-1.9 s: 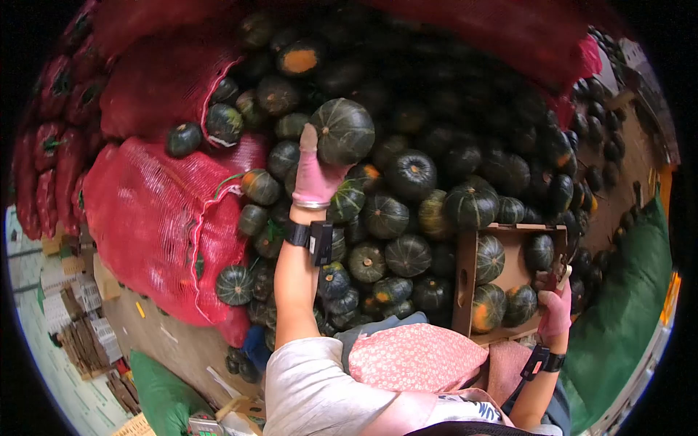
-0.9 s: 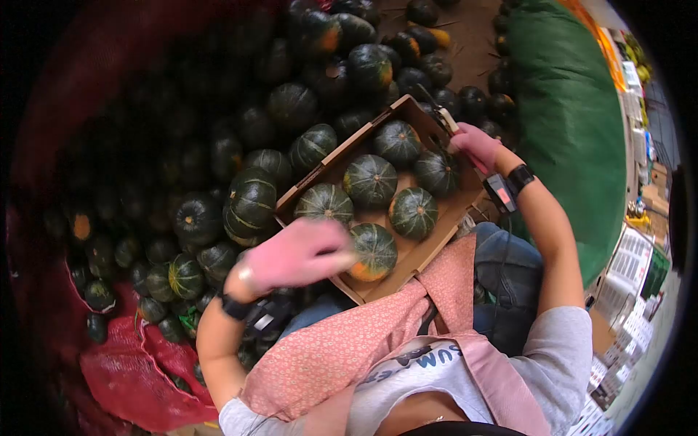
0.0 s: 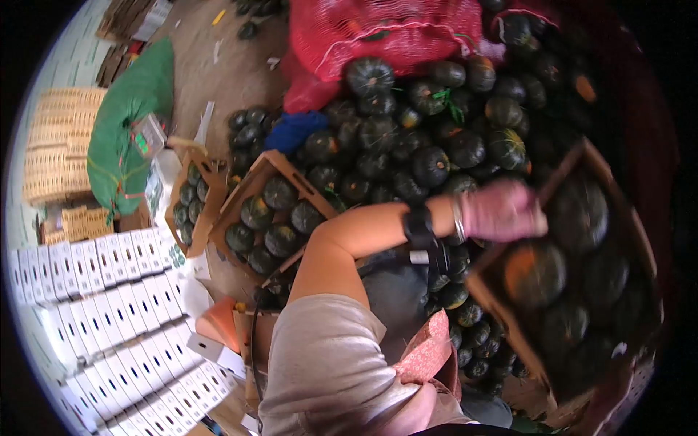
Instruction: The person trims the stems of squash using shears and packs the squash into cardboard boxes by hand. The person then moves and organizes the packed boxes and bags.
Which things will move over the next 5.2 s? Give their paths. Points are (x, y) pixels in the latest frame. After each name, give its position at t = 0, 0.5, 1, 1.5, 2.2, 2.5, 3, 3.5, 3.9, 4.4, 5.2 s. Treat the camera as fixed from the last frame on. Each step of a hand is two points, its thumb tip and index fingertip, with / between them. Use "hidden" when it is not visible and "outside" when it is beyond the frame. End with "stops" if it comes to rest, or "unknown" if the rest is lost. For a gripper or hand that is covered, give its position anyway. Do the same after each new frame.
pruning shears with red handles: (528, 292) (495, 131) (564, 256) (584, 361) (561, 386) (549, 374) (570, 377) (577, 372) (567, 322) (574, 373) (576, 373)
cardboard box: (567, 278) (386, 127) (385, 153) stops
cardboard box: hidden (256, 340) (277, 345) (239, 333) (528, 376) (508, 339) (502, 332) stops
green squash with pale stripes: (603, 278) (379, 110) (377, 139) stops
large green squash with bold stripes: (564, 273) (564, 273) (564, 273) (564, 273) (564, 273) (564, 273) (551, 271) (571, 202) (574, 270) (512, 341) (508, 309)
left hand: (540, 231)/(523, 225) (328, 113)/(302, 108) (266, 349)/(261, 347) (190, 299)/(190, 288) (497, 349)/(495, 350) (488, 320)/(496, 318) (544, 281)/(563, 255) (584, 176)/(582, 196) (592, 233)/(590, 264) (493, 350)/(527, 349) (580, 195)/(572, 175)
right hand: (605, 345)/(606, 328) (496, 152)/(481, 144) (604, 276)/(583, 250) (575, 368)/(581, 346) (555, 389)/(561, 372) (534, 375)/(538, 373) (563, 375)/(565, 365) (569, 365)/(572, 360) (554, 338)/(575, 337) (566, 367)/(570, 363) (565, 370)/(571, 362)

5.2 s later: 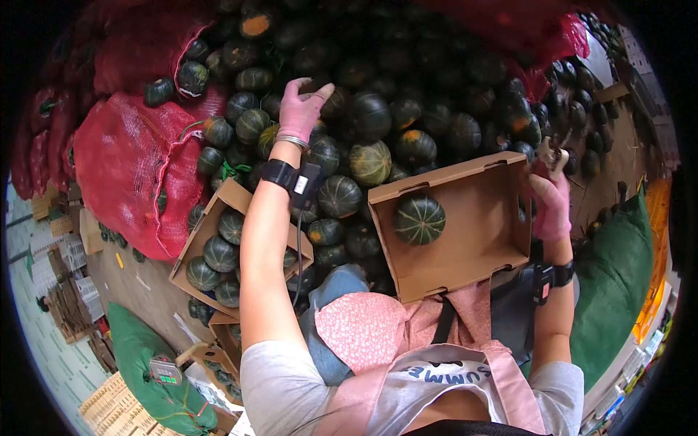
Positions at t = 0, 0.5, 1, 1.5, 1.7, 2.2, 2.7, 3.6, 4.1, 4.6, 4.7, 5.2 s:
pruning shears with red handles: (551, 161) (533, 164) (544, 193) (508, 200) (502, 197) (503, 175) (534, 181) (508, 248) (437, 177) (482, 264) (477, 266) (457, 264)
dark green squash: (316, 96) (385, 118) (493, 203) (463, 208) stops
green squash with thin stripes: hidden hidden hidden hidden hidden hidden (362, 129) (362, 132) (376, 203) (439, 265) (439, 273) (422, 273)
left hand: (330, 85)/(315, 83) (390, 119)/(387, 110) (498, 234)/(481, 168) (297, 174)/(279, 154) (313, 178)/(300, 156) (379, 115)/(379, 122) (347, 128)/(354, 106) (345, 139)/(366, 117) (376, 193)/(396, 141) (350, 165)/(362, 143) (345, 166)/(359, 141) (320, 174)/(341, 143)
right hand: (534, 179)/(532, 162) (517, 188)/(514, 164) (526, 216)/(514, 181) (486, 221)/(489, 202) (482, 221)/(489, 202) (482, 198)/(489, 173) (520, 198)/(512, 185) (475, 269)/(484, 245) (418, 199)/(394, 180) (447, 276)/(459, 250) (440, 278)/(462, 257) (437, 275)/(454, 260)

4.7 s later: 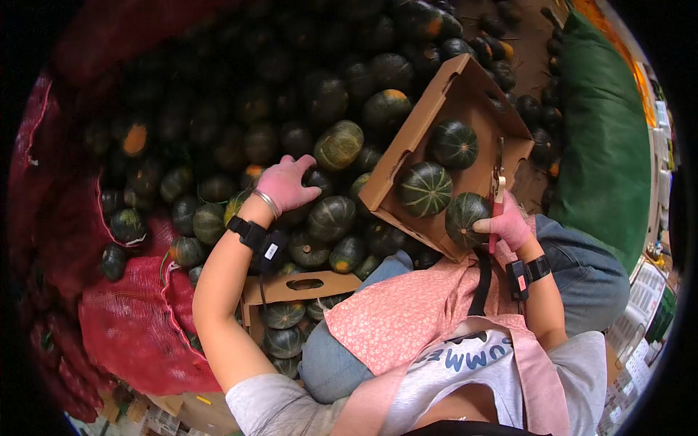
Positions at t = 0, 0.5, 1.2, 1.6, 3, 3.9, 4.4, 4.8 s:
pruning shears with red handles: (497, 187) (476, 196) (497, 178) (416, 160) (353, 149) (360, 145) (378, 113) (472, 124)
green squash with thin stripes: (469, 219) (453, 226) stops
dark green squash: hidden (308, 185) (317, 192) (236, 129) (248, 171) (271, 187) (302, 181) (423, 161)
left hand: (314, 193)/(306, 159) (299, 217)/(293, 174) (313, 212)/(324, 174) (180, 129)/(239, 89) (187, 178)/(248, 133) (206, 179)/(287, 153) (314, 194)/(282, 135) (269, 251)/(255, 190)
right hand: (474, 225)/(477, 188) (466, 219)/(471, 194) (473, 209)/(477, 178) (425, 186)/(434, 142) (362, 168)/(370, 142) (379, 166)/(371, 130) (357, 187)/(347, 124) (454, 170)/(441, 132)

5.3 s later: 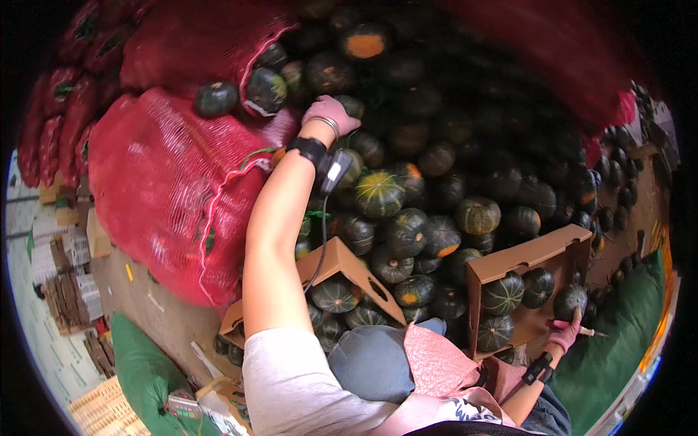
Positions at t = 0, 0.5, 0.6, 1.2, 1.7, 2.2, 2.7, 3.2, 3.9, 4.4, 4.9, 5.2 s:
pruning shears with red handles: (583, 330) (585, 312) (589, 302) (577, 297) (576, 299) (578, 307) (576, 309) (570, 286) (579, 264) (569, 241) (545, 256) (545, 248)
dark green squash: (570, 303) (567, 295) (569, 285) (564, 277) stops
gray-green ribbed squash: hidden hidden hidden (408, 147) (417, 145) (443, 184) (443, 184) hidden hidden hidden hidden hidden
dark squash with a large orange patch: (364, 43) (364, 44) (372, 41) (430, 84) (430, 84) (430, 84) (437, 94) (552, 157) (599, 243) (566, 229) (558, 230) (549, 236)
left hand: (354, 120)/(325, 104) (400, 54)/(374, 72) (409, 65)/(387, 52) (418, 152)/(404, 132) (406, 133)/(417, 132) (419, 165)/(420, 135) (415, 93)/(409, 76) (498, 122)/(531, 136) (556, 180)/(572, 181) (537, 184)/(542, 180) (528, 201)/(538, 187) (530, 217)/(538, 193)
right hand: (579, 309)/(568, 312) (573, 301)/(573, 301) (582, 291)/(579, 290) (564, 287)/(562, 297) (563, 289)/(560, 289) (567, 300)/(565, 300) (567, 303)/(569, 300) (558, 296)/(576, 285) (569, 292)/(601, 274) (576, 266)/(585, 261) (534, 283)/(551, 269) (543, 272)/(556, 258)

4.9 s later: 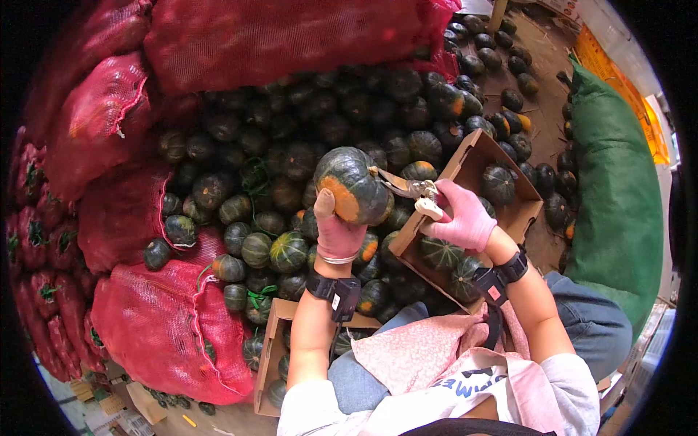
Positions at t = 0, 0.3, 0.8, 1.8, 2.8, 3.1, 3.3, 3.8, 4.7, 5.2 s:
pruning shears with red handles: (421, 195) (419, 188) (419, 168) (509, 191) (541, 226) (542, 224) (547, 217) (534, 192) (485, 183) (481, 180)
dark squash with a large orange patch: (351, 185) (353, 194) (358, 206) (430, 212) (476, 203) (462, 207) (457, 214) (457, 212) (466, 200) (464, 205)
left hand: (316, 189)/(345, 162) (326, 197)/(348, 166) (307, 192)/(337, 179) (437, 205)/(425, 175) (481, 196)/(486, 182) (484, 204)/(478, 197) (462, 210)/(465, 202) (473, 298)/(482, 288) (466, 220)/(459, 210) (261, 206)/(249, 206)
right hand: (428, 224)/(439, 199) (435, 207)/(439, 185) (400, 206)/(396, 190) (489, 212)/(481, 199) (525, 233)/(528, 231) (523, 233)/(527, 231) (529, 228)/(540, 230) (522, 206)/(538, 203) (468, 202)/(471, 201) (465, 194)/(467, 195)

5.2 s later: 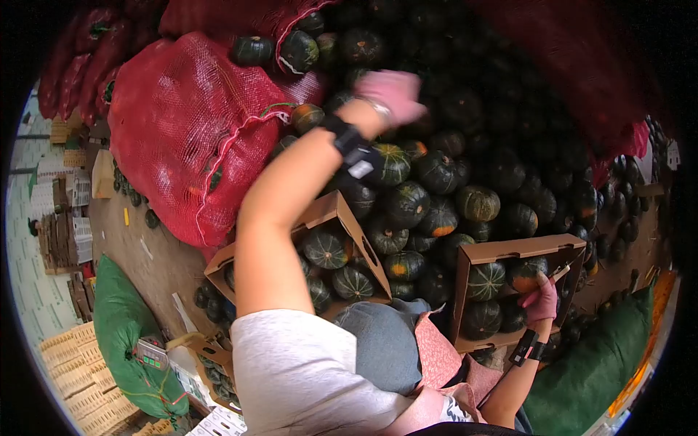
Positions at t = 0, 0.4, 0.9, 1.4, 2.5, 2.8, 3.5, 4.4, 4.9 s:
pruning shears with red handles: (557, 275) (556, 273) (560, 278) (552, 278) (562, 293) (564, 290) (608, 294) (585, 270) (575, 267)
dark squash with a large orange patch: (528, 275) (528, 277) (528, 279) (523, 285) hidden hidden (395, 122) stops
small green and orange squash: (308, 118) (315, 124) (313, 131) (326, 171) hidden hidden hidden hidden hidden
red mesh bag of squash: (194, 133) (194, 133) (194, 133) (194, 133) (194, 133) (194, 133) (194, 133) (168, 129) (183, 133)
left hand: (418, 109)/(402, 96) (323, 110)/(302, 98) (311, 141)/(289, 104) (342, 127)/(333, 114) (524, 311)/(530, 299) (518, 311)/(542, 268) (328, 131)/(310, 135) (134, 129)/(114, 128) (176, 111)/(176, 112)
right hand: (542, 271)/(538, 272) (544, 269)/(536, 273) (539, 270)/(538, 279) (535, 281)/(537, 289) (558, 299)/(548, 285) (563, 302)/(551, 285) (591, 323)/(584, 265) (570, 291)/(555, 252) (559, 291)/(544, 252)

